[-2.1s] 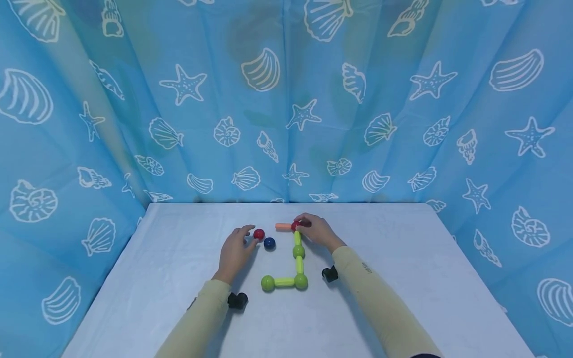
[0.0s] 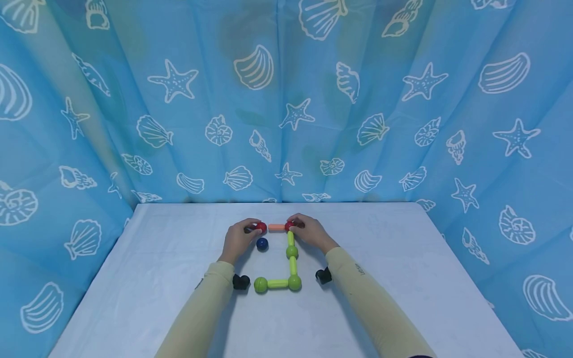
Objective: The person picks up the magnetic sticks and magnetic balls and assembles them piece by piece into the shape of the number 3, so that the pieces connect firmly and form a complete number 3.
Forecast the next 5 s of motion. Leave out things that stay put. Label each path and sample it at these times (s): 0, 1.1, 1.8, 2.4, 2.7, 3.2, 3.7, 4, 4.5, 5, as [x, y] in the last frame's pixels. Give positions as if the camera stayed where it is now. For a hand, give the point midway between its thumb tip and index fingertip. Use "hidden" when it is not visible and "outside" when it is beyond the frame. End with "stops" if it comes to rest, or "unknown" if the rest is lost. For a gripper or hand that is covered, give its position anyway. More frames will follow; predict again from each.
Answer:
red magnetic stick: hidden hidden hidden [337, 260] [337, 260] [337, 260] [340, 253] [333, 249] [328, 251] [328, 252]
right hand: [293, 223] [293, 223] [298, 223] [314, 230] [327, 234] [339, 244] [339, 250] [335, 248] stops

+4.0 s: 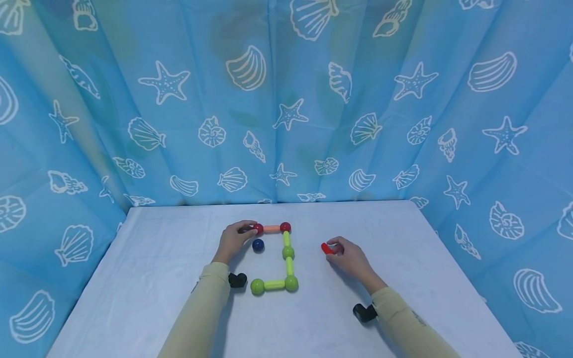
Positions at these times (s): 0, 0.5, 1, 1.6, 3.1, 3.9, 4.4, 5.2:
red magnetic stick: [329, 249] [324, 251] [324, 251] [320, 251] [272, 249] stops
right hand: [331, 247] [326, 249] [327, 250] [323, 249] [278, 248] stops

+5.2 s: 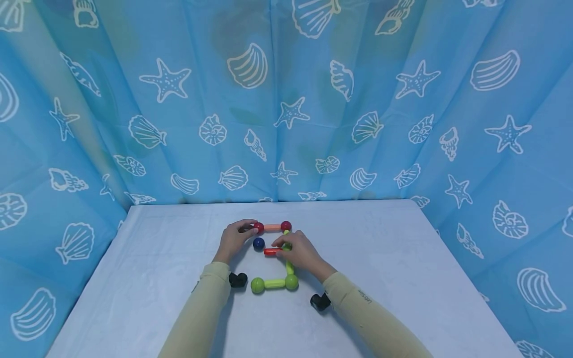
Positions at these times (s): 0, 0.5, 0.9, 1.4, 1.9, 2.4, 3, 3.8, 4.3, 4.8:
left hand: [263, 224] [263, 224] [263, 224] [263, 224] [260, 223] [258, 230] [263, 238] [265, 241] [264, 247] [265, 248]
right hand: [279, 247] [286, 245] [290, 247] stops

